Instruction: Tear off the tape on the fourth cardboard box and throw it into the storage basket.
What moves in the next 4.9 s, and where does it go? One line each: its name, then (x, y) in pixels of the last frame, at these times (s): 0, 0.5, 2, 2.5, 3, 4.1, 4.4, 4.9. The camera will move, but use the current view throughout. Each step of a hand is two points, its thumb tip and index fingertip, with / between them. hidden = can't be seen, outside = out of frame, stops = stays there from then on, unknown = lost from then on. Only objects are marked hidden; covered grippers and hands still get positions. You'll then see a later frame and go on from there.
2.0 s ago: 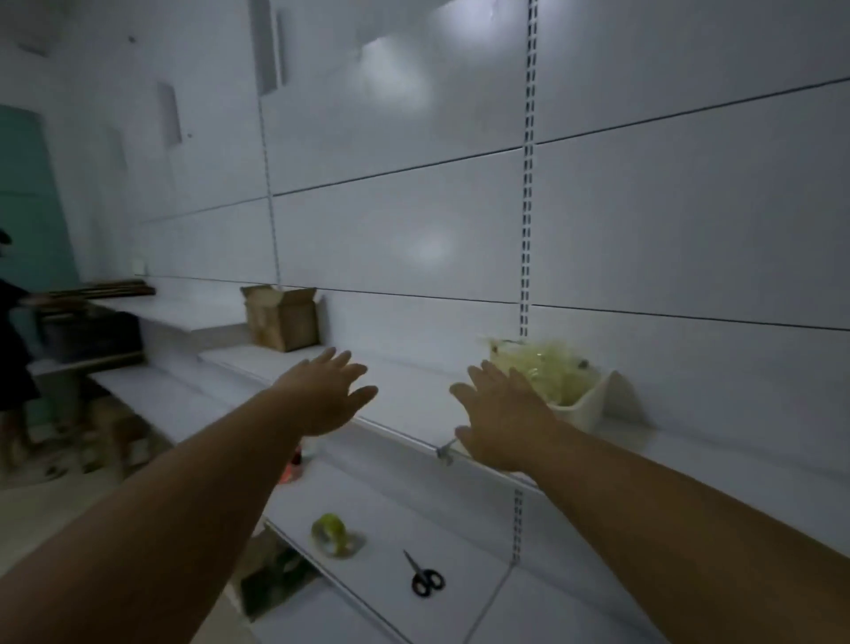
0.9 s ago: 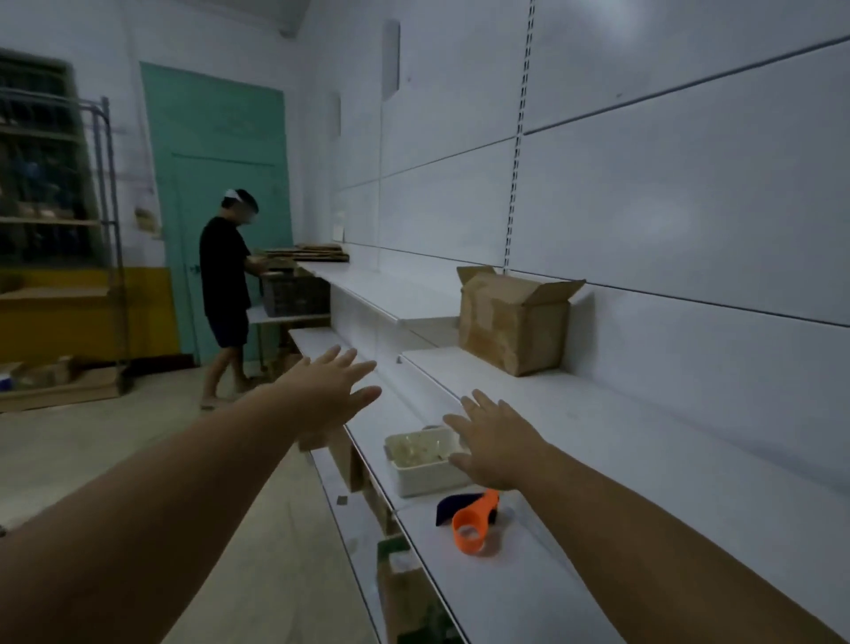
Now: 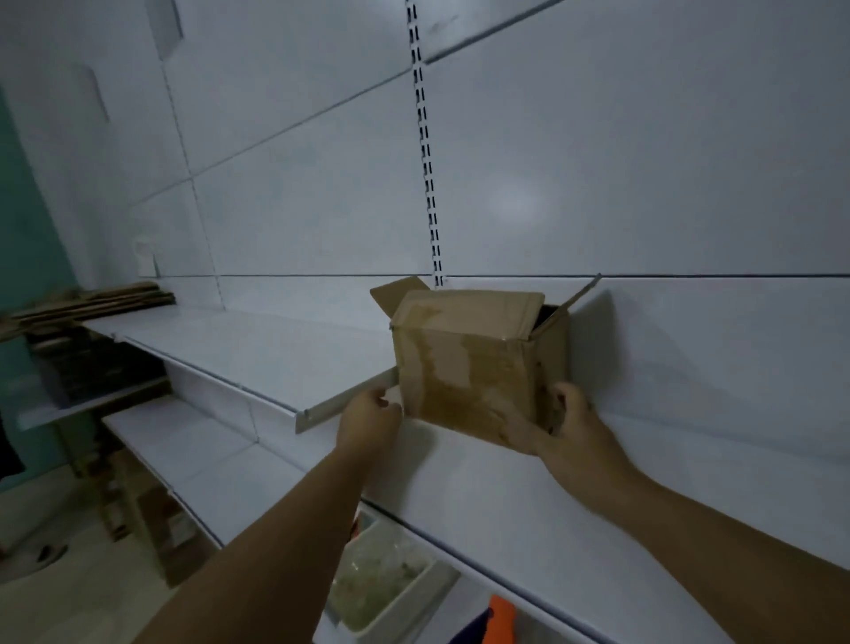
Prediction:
brown cardboard box: (478, 365) (487, 353) (520, 444) (444, 453) (437, 447) (454, 453) (446, 449) (447, 451)
strip of clear packing tape: hidden hidden (501, 363) (417, 369) (394, 369) (423, 374) (416, 377) (416, 379)
left hand: (394, 409)/(384, 392) (425, 376)/(417, 368) (460, 306)/(466, 295) (439, 526)/(371, 369) (412, 472)/(359, 370) (395, 468)/(399, 402) (413, 492)/(393, 477) (395, 473)/(401, 476)
right hand: (505, 412)/(540, 383) (531, 397)/(559, 372) (485, 440)/(493, 381) (390, 371)/(435, 380) (372, 358)/(420, 363) (389, 389)/(423, 364) stops

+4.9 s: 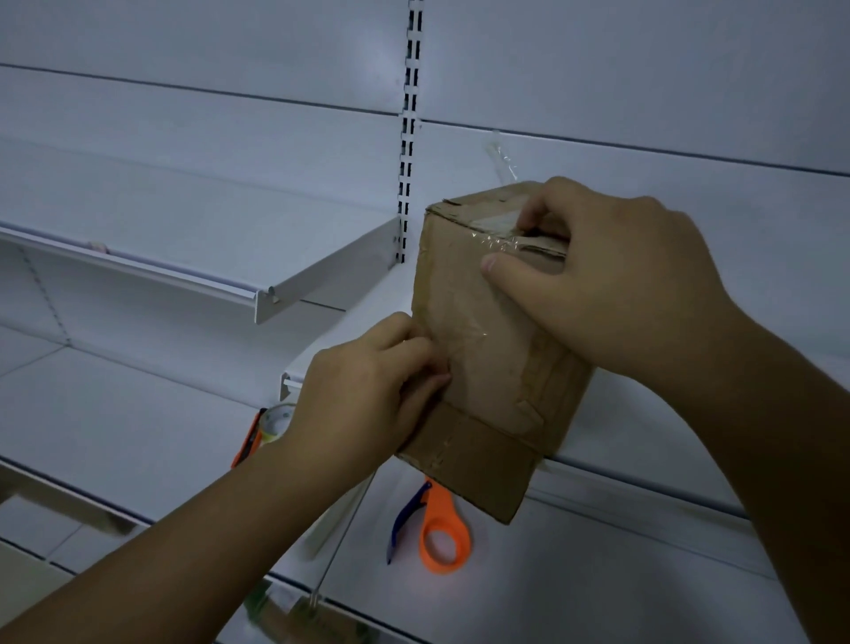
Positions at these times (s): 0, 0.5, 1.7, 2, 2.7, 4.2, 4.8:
brown cardboard box: (498, 339) (499, 340) (560, 318) (557, 318) (498, 293) (564, 269) (543, 293)
strip of clear packing tape: (494, 242) (477, 239) (549, 191) (589, 205) (751, 140) (808, 92) (651, 108)
left hand: (449, 368)/(439, 372) (459, 228)/(448, 238) (640, 327)/(528, 138) (633, 330)/(572, 204) (494, 149)/(442, 222) (721, 162)/(655, 11) (649, 95)/(653, 137)
right hand: (483, 247)/(511, 222) (479, 300)/(490, 201) (560, 162)/(578, 202) (651, 115)/(649, 143) outside outside/(782, 103) (685, 74)/(626, 73)

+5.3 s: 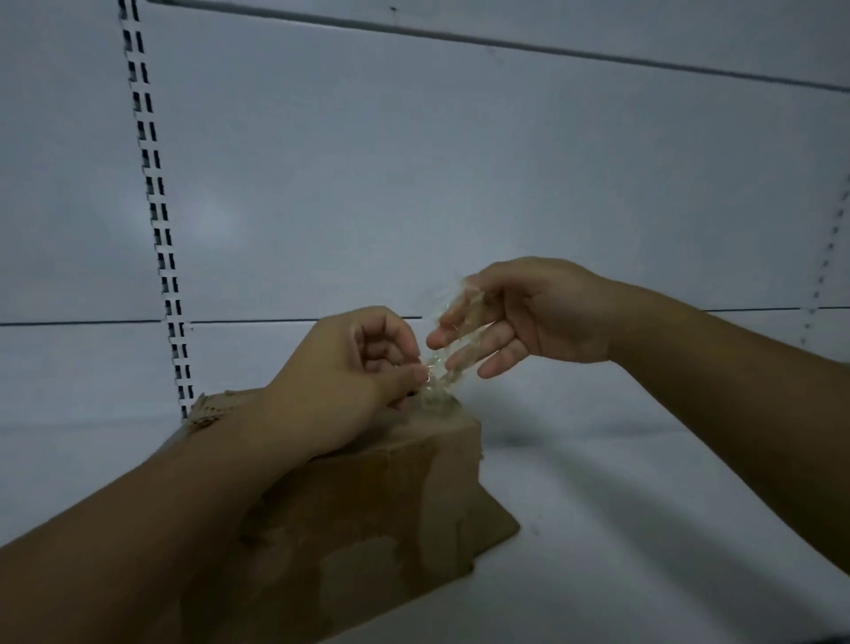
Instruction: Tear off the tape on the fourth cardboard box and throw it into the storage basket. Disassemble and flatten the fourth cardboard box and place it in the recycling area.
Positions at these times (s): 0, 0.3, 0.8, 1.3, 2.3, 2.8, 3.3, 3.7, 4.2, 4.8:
brown cardboard box: (345, 511) (345, 511) (345, 511) (345, 511) (345, 511) (345, 511) (345, 511) (345, 511) (345, 511) (365, 500)
strip of clear packing tape: (446, 348) (534, 326) outside outside hidden hidden hidden hidden hidden hidden
left hand: (426, 371)/(419, 366) (526, 334)/(534, 331) outside outside outside outside outside outside (769, 343)/(706, 323) (406, 422)/(396, 411)
right hand: (459, 285)/(437, 325) (550, 274)/(512, 305) outside outside unknown

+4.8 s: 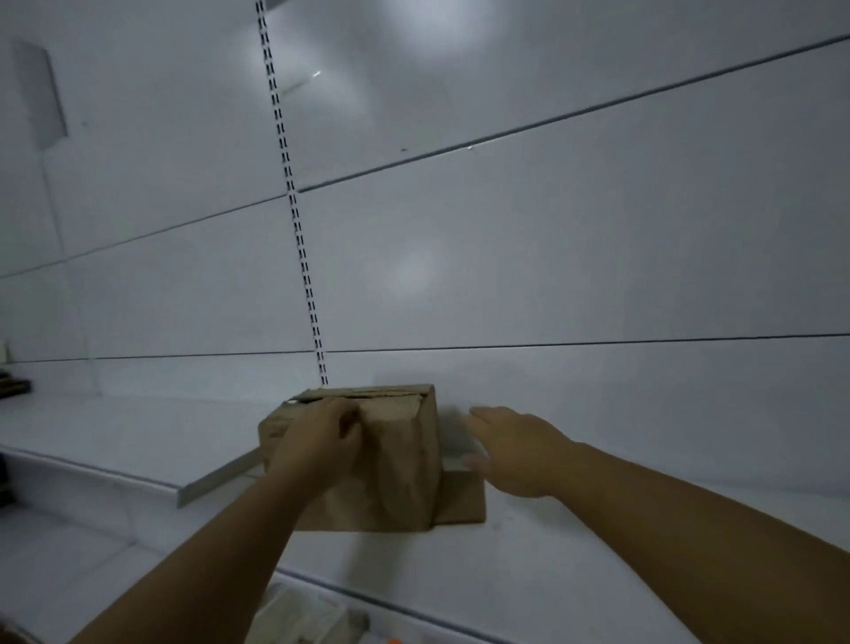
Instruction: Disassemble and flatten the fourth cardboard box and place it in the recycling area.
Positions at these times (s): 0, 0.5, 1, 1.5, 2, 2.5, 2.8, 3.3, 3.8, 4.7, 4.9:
brown cardboard box: (361, 461) (366, 451) (339, 455) (373, 451) (370, 498) (387, 500) (384, 512) (464, 525) (460, 522) hidden hidden
left hand: (356, 411)/(365, 406) (360, 394)/(370, 389) (365, 419)/(364, 405) (421, 532)/(423, 512) (421, 584)/(447, 573) (338, 491)/(353, 480) (275, 456)/(291, 472) (412, 489)/(388, 490) (405, 487)/(388, 506) unknown
right hand: (460, 452)/(456, 408) (400, 390)/(402, 380) (391, 373)/(401, 379) (401, 333)/(423, 351) (403, 393)/(440, 435) (402, 412)/(406, 455) (366, 546)/(366, 524) (539, 503)/(617, 500) (589, 504)/(632, 492) unknown

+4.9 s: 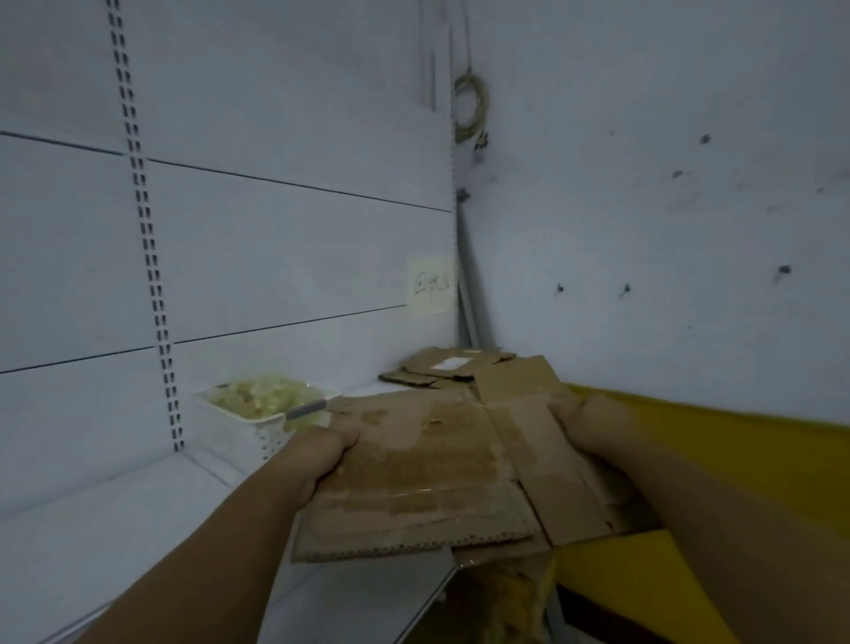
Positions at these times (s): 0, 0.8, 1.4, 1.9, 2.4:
brown cardboard box: (458, 465) (553, 392) (498, 358) (451, 360) (447, 376)
left hand: (358, 425)/(364, 441) (498, 349)/(492, 353) (460, 329)/(451, 338) (418, 340)/(414, 351) (415, 366)/(393, 372)
right hand: (551, 390)/(574, 411) (626, 356)/(646, 369) (543, 322)/(554, 329) (474, 324)/(475, 331) (473, 348)/(471, 353)

